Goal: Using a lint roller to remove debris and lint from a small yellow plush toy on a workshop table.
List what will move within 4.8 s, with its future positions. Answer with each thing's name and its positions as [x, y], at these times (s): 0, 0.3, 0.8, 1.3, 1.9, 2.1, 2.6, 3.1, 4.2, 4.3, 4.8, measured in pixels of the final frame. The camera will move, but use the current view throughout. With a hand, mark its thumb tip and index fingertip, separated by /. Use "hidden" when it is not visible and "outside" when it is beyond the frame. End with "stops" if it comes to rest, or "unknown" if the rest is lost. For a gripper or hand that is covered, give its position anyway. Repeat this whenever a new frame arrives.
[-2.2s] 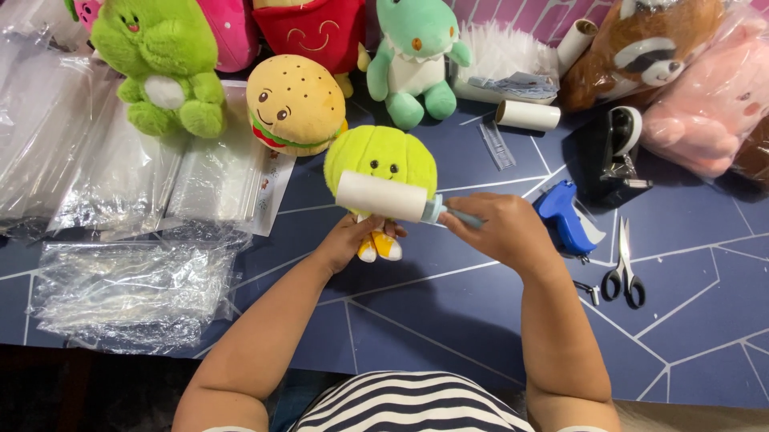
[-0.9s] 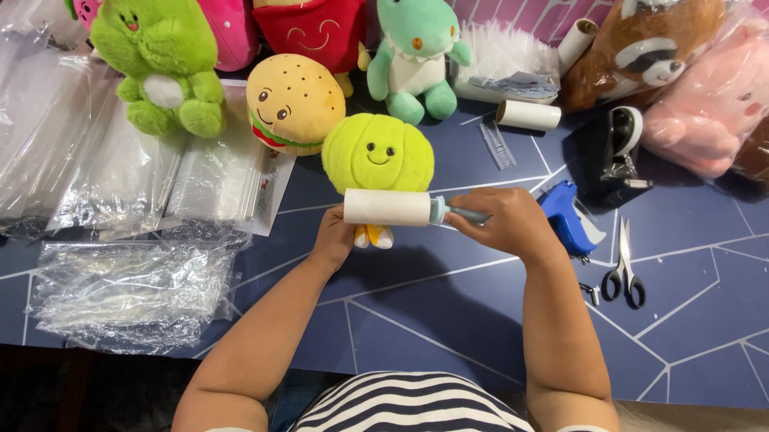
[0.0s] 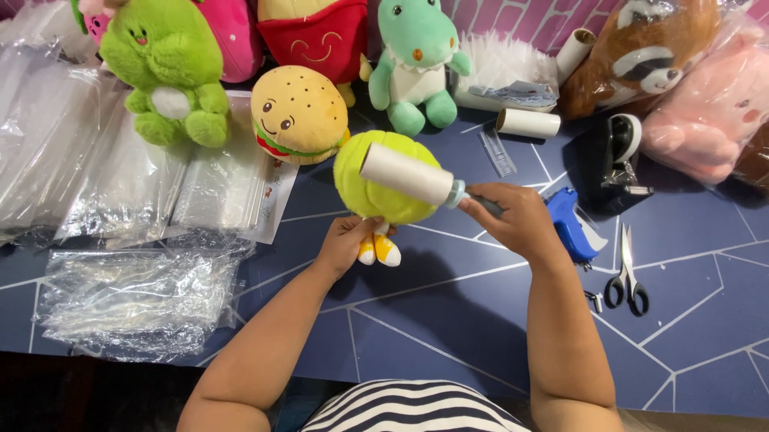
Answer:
lint roller with light blue handle: [422, 180] [427, 166] [418, 168] [399, 207] [439, 159] [424, 177] [443, 156] [429, 184] [398, 211] [417, 176] [423, 176]
left hand: [390, 214]/[389, 232] [393, 221]/[391, 235] [399, 230]/[395, 246] [397, 225]/[399, 236] [387, 220]/[384, 234] [379, 214]/[380, 227] [386, 219]/[385, 235] [385, 219]/[383, 235] [395, 222]/[397, 227] [394, 222]/[390, 241] [391, 220]/[386, 238]
right hand: [457, 198]/[466, 189] [458, 193]/[469, 185] [451, 199]/[462, 187] [445, 219]/[448, 208] [470, 186]/[481, 180] [458, 200]/[466, 191] [473, 188]/[480, 180] [463, 201]/[470, 192] [443, 219]/[448, 211] [457, 203]/[466, 193] [461, 199]/[470, 192]

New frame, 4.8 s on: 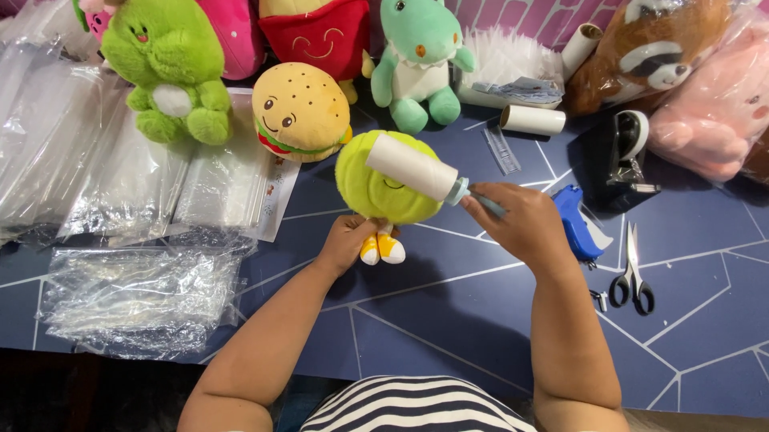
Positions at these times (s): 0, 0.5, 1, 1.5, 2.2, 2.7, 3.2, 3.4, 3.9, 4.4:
lint roller with light blue handle: [425, 174] [411, 217] [401, 189] [449, 143] [402, 203] [389, 205] [433, 157] [412, 185] [454, 145] [408, 209]
left hand: [392, 219]/[388, 237] [389, 220]/[388, 237] [401, 227]/[396, 245] [396, 225]/[386, 240] [396, 222]/[397, 231] [397, 224]/[396, 238] [398, 230]/[394, 242] [398, 223]/[395, 238] [390, 218]/[386, 231] [379, 207]/[387, 220]
right hand: [464, 197]/[473, 190] [457, 225]/[462, 216] [439, 210]/[444, 199] [477, 181]/[488, 175] [444, 214]/[454, 203] [429, 220]/[434, 209] [460, 192]/[471, 184] [447, 206]/[455, 197] [483, 178]/[490, 172] [448, 215]/[454, 206]

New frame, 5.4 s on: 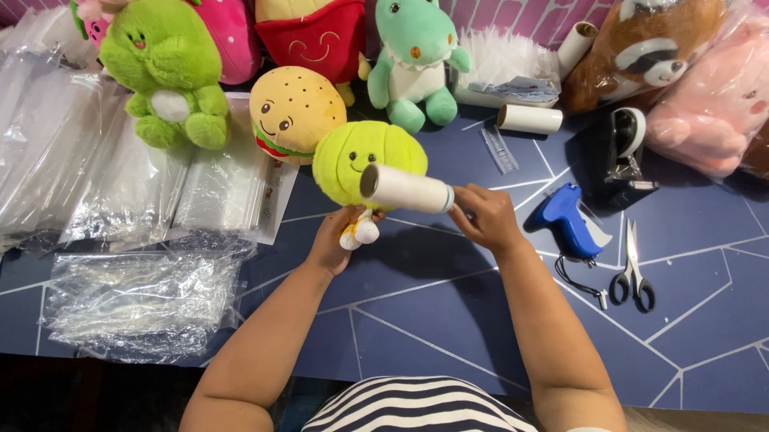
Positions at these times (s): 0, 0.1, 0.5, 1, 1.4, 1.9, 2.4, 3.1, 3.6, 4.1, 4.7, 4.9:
yellow-green smiling plush toy: [369, 170] [368, 169] [382, 179] [379, 178] [402, 194] [398, 190] [396, 199] [390, 191] [391, 191] [380, 198] [387, 199] [391, 200]
lint roller with light blue handle: [417, 192] [403, 209] [439, 147] [417, 199] [434, 150] [394, 205] [416, 168] [436, 143] [433, 148] [412, 162] [393, 197] [409, 186]
left hand: [363, 204]/[376, 214] [359, 207]/[373, 216] [378, 215]/[388, 224] [380, 212]/[386, 226] [396, 238]/[396, 244] [392, 229]/[389, 248] [396, 243]/[394, 238] [374, 212]/[342, 174] [382, 213]/[346, 180] [370, 202]/[342, 174] [370, 215]/[343, 171] [375, 222]/[347, 169]
right hand: [447, 200]/[445, 192] [440, 207]/[438, 199] [465, 174]/[460, 175] [451, 202]/[452, 195] [463, 181]/[472, 172] [437, 216]/[443, 209] [446, 198]/[457, 186] [412, 200]/[440, 179] [418, 199]/[439, 181] [426, 192]/[430, 182] [436, 196]/[449, 221] [460, 183]/[468, 213]

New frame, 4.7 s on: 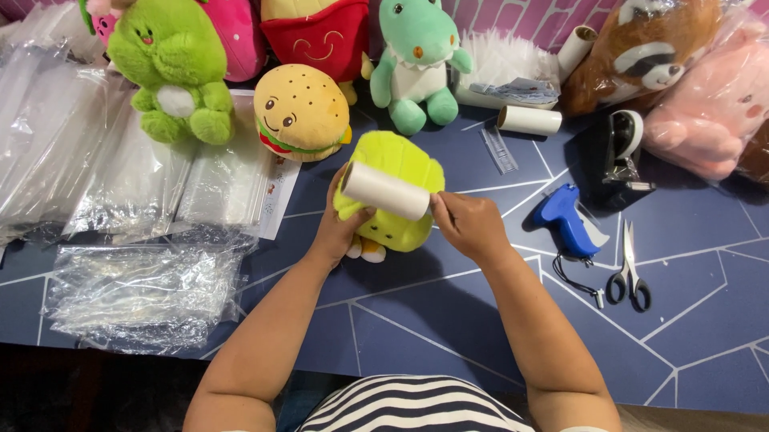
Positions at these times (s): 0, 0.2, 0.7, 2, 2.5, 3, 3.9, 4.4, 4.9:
yellow-green smiling plush toy: [388, 196] [392, 197] [396, 198] [415, 216] [417, 224] [409, 211] [406, 206] [399, 198] [390, 192]
lint roller with light blue handle: [394, 193] [410, 183] [411, 192] [458, 157] [453, 164] [426, 187] [423, 179] [456, 148] [413, 199]
left hand: [371, 211]/[345, 168] [376, 218]/[349, 166] [382, 226]/[355, 166] [389, 255]/[377, 179] [393, 264]/[383, 193] [386, 248]/[373, 178] [389, 236]/[367, 173] [377, 209]/[354, 172] [363, 195]/[348, 175]
right hand: [436, 193]/[448, 219] [460, 180]/[468, 211] [455, 183]/[474, 216] [514, 164]/[517, 203] [513, 165]/[525, 205] [484, 178]/[503, 213] [469, 176]/[486, 208] [501, 159]/[500, 191] [459, 179]/[472, 211]

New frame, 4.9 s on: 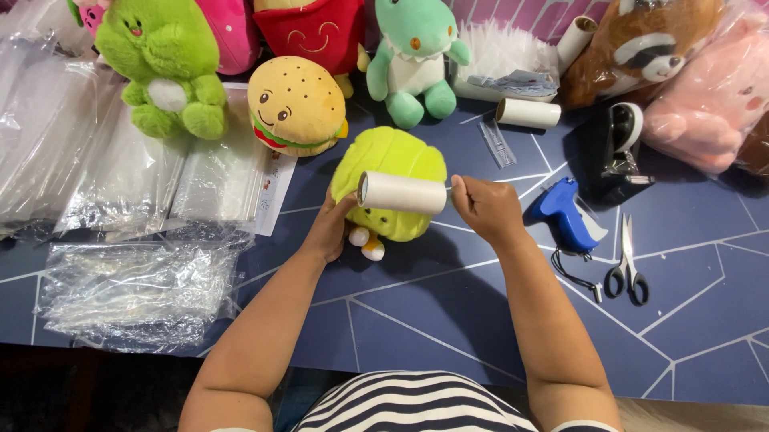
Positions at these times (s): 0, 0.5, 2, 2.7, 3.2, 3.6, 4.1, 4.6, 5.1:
lint roller with light blue handle: [411, 194] [443, 147] [433, 155] [417, 173] [423, 163] [421, 151] [417, 155] [414, 155] [430, 161]
left hand: [360, 190]/[345, 170] [362, 191]/[347, 171] [377, 202]/[350, 163] [374, 200]/[349, 165] [385, 210]/[353, 165] [384, 204]/[348, 164] [386, 215]/[353, 164] [386, 206]/[353, 171] [378, 198]/[349, 158]
right hand: [458, 174]/[471, 206] [482, 159]/[476, 186] [477, 162]/[479, 193] [465, 170]/[474, 203] [471, 167]/[479, 200] [448, 179]/[452, 189] [405, 209]/[440, 186] [404, 210]/[438, 185] [475, 165]/[476, 192]

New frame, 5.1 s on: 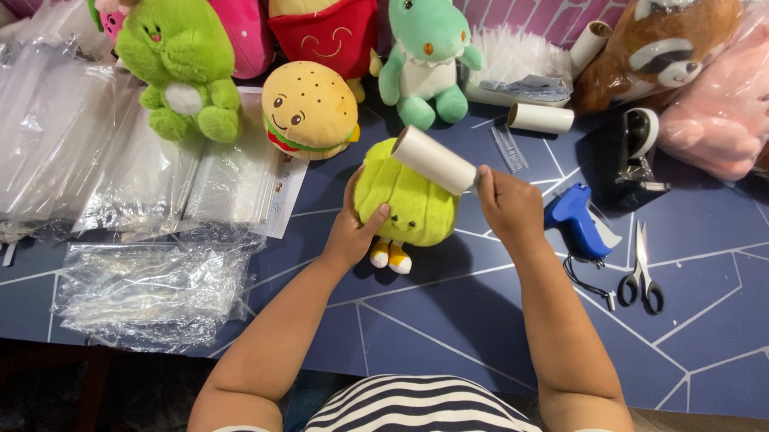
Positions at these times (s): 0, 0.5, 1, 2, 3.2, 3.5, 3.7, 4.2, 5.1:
yellow-green smiling plush toy: [406, 196] [405, 195] [406, 195] [401, 193] [406, 193] [415, 201] [423, 204] [416, 203] [412, 206]
lint roller with light blue handle: [441, 164] [431, 172] [419, 192] [443, 166] [460, 152] [484, 144] [488, 168] [455, 193] [453, 223]
left hand: [389, 202]/[360, 162] [383, 199]/[358, 161] [383, 200]/[358, 163] [381, 194]/[359, 168] [379, 194]/[364, 172] [354, 183]/[365, 187] [381, 193]/[375, 176] [401, 228]/[366, 164] [396, 212]/[375, 167]
right hand: [486, 170]/[487, 197] [478, 176]/[479, 206] [466, 183]/[477, 216] [483, 171]/[491, 205] [490, 167]/[480, 199] [486, 174]/[469, 195] [488, 196]/[472, 206] [473, 220]/[478, 209] [481, 234]/[485, 224]

